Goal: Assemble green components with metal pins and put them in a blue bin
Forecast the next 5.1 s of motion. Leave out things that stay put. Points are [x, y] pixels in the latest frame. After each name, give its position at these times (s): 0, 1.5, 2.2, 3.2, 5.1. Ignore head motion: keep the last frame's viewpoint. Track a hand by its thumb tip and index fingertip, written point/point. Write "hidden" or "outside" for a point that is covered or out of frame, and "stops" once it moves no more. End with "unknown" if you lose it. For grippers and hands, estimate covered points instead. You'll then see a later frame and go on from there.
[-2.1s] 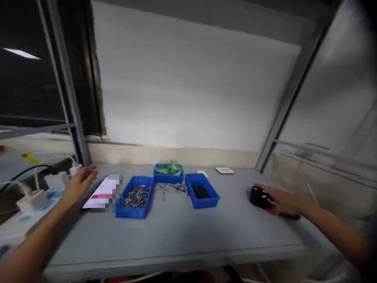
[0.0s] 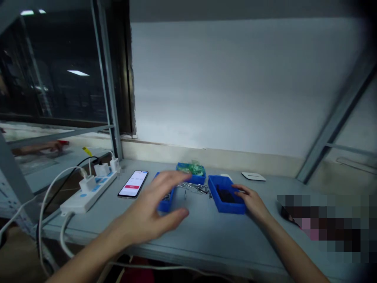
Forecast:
blue plastic bin: [166, 200] [158, 184] [171, 190] [183, 187] [166, 180]
heap of silver metal pins: [160, 186] [160, 186] [183, 193] [200, 199] [200, 199]
left hand: [174, 209]/[176, 193] [152, 176]/[150, 178] [178, 177]/[176, 174] [193, 180]/[192, 169] unknown
right hand: [236, 190]/[230, 185] [226, 178]/[223, 172] [227, 179]/[228, 177] [227, 179]/[228, 177] [202, 244]/[197, 227]

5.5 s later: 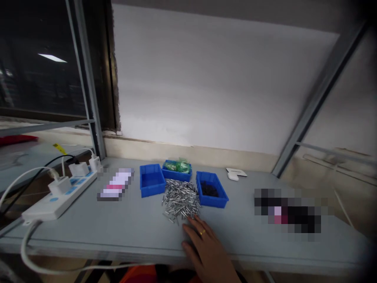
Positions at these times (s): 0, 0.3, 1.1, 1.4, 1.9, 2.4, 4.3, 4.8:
blue plastic bin: [211, 189] [211, 189] [210, 187] [210, 187] [201, 179] [194, 176] [215, 186] [215, 186]
heap of small black parts: [210, 189] [210, 189] [210, 189] [210, 187] [202, 184] hidden [191, 204] [191, 204]
right hand: [187, 241]/[182, 225] [187, 240]/[183, 225] [215, 193]/[219, 189] [221, 186]/[222, 191] [211, 180]/[212, 181] [201, 191]/[193, 187] unknown

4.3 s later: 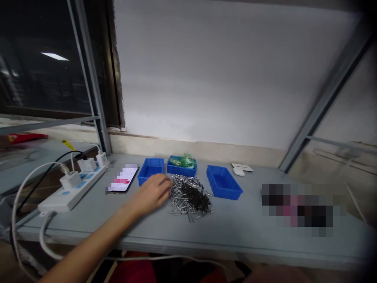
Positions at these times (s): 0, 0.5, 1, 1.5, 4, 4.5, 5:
blue plastic bin: [224, 182] [224, 182] [224, 182] [224, 182] [215, 181] [220, 180] [224, 180]
heap of green packets: [183, 161] [183, 161] [183, 161] [185, 171] [186, 184] stops
left hand: [168, 189]/[173, 186] [186, 227]/[195, 199] [186, 230]/[192, 201] [186, 228]/[192, 204] unknown

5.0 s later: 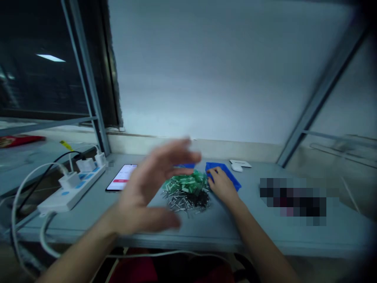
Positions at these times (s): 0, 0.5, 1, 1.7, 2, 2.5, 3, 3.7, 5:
blue plastic bin: [187, 166] [187, 166] [187, 166] [187, 166] [184, 159] [182, 161] stops
heap of green packets: [187, 184] [187, 184] [184, 179] stops
left hand: [182, 195]/[190, 166] [192, 207]/[197, 200] [168, 177]/[167, 173] [166, 172]/[170, 167] [181, 163]/[182, 158] [177, 161]/[180, 158] [176, 173]/[176, 175] [165, 180]/[165, 179] [173, 216]/[178, 220]
right hand: [212, 177]/[208, 173] [210, 178]/[205, 175] [207, 177]/[204, 176] [208, 195]/[202, 194] [213, 181]/[210, 177] [209, 179]/[207, 175] [187, 178]/[182, 177] [182, 200]/[179, 199] [188, 221]/[178, 210]

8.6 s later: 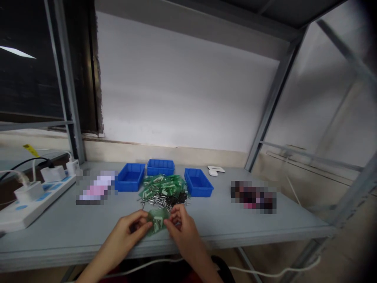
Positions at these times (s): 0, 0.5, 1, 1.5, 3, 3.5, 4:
left hand: [153, 222]/[149, 228] [151, 221]/[156, 206] [154, 223]/[153, 229] [154, 223]/[153, 226] unknown
right hand: [167, 221]/[167, 215] [167, 223]/[163, 219] [168, 218]/[163, 217] [167, 219]/[167, 212] [166, 224]/[170, 235] [167, 223]/[171, 233] [168, 222]/[173, 232]

